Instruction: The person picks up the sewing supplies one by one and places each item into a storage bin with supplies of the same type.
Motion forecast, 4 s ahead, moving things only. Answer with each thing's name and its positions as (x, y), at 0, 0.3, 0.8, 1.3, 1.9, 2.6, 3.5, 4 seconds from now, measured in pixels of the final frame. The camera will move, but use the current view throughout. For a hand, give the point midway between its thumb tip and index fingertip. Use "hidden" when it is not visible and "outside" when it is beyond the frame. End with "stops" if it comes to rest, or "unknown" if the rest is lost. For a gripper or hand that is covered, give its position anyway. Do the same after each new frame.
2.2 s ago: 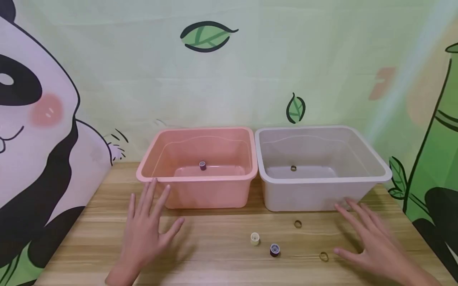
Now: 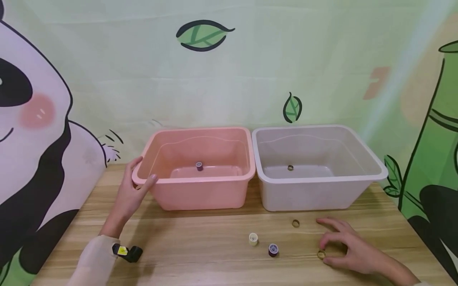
gold thimble ring: (321, 254) (321, 254) (329, 244) (338, 227) (342, 205) (343, 167) (326, 140) (319, 134)
right hand: (312, 248) (312, 247) (318, 239) (327, 221) (331, 200) (332, 166) (315, 142) (309, 136)

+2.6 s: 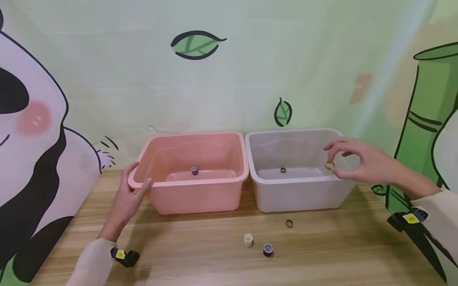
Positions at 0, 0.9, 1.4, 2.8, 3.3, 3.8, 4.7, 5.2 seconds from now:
gold thimble ring: (330, 165) (313, 141) (306, 135) (293, 135) (303, 170) stops
right hand: (321, 166) (305, 143) (300, 138) (287, 138) (286, 134) (287, 133) (298, 130) (308, 134)

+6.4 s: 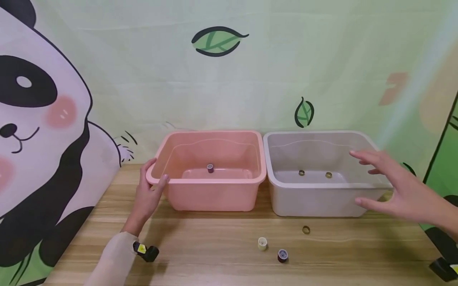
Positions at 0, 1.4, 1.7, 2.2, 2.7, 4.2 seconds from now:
right hand: (342, 175) (310, 218) (302, 224) (296, 227) stops

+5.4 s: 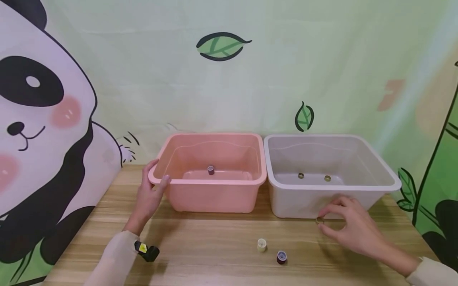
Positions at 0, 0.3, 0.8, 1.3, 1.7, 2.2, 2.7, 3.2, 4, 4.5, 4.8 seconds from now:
gold thimble ring: (319, 220) (322, 217) (324, 212) (327, 183) (326, 169) (323, 154) (316, 144) (307, 135) (297, 175) stops
right hand: (309, 217) (311, 215) (313, 209) (315, 184) (316, 171) (311, 156) (306, 146) (297, 138) (298, 134) stops

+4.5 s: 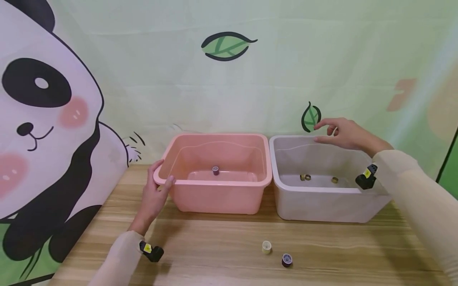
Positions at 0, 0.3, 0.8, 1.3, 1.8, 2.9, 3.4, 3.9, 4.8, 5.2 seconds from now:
right hand: (305, 136) (306, 137) (305, 140) (306, 145) (307, 153) (301, 173) (297, 186) (296, 200) (284, 232) (283, 244)

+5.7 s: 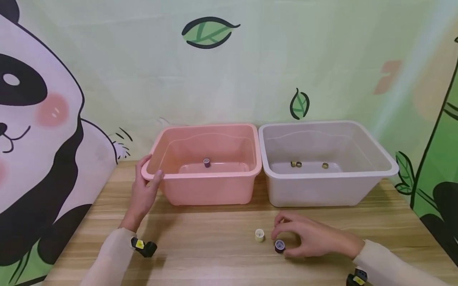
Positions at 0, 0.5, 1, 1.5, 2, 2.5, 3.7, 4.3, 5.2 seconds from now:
dark purple thread spool: (280, 246) (279, 246) (279, 245) (278, 238) (278, 230) (278, 225) (276, 214) (272, 205) (262, 171)
right hand: (272, 239) (272, 240) (273, 240) (271, 234) (271, 226) (271, 221) (270, 211) (265, 203) (256, 171)

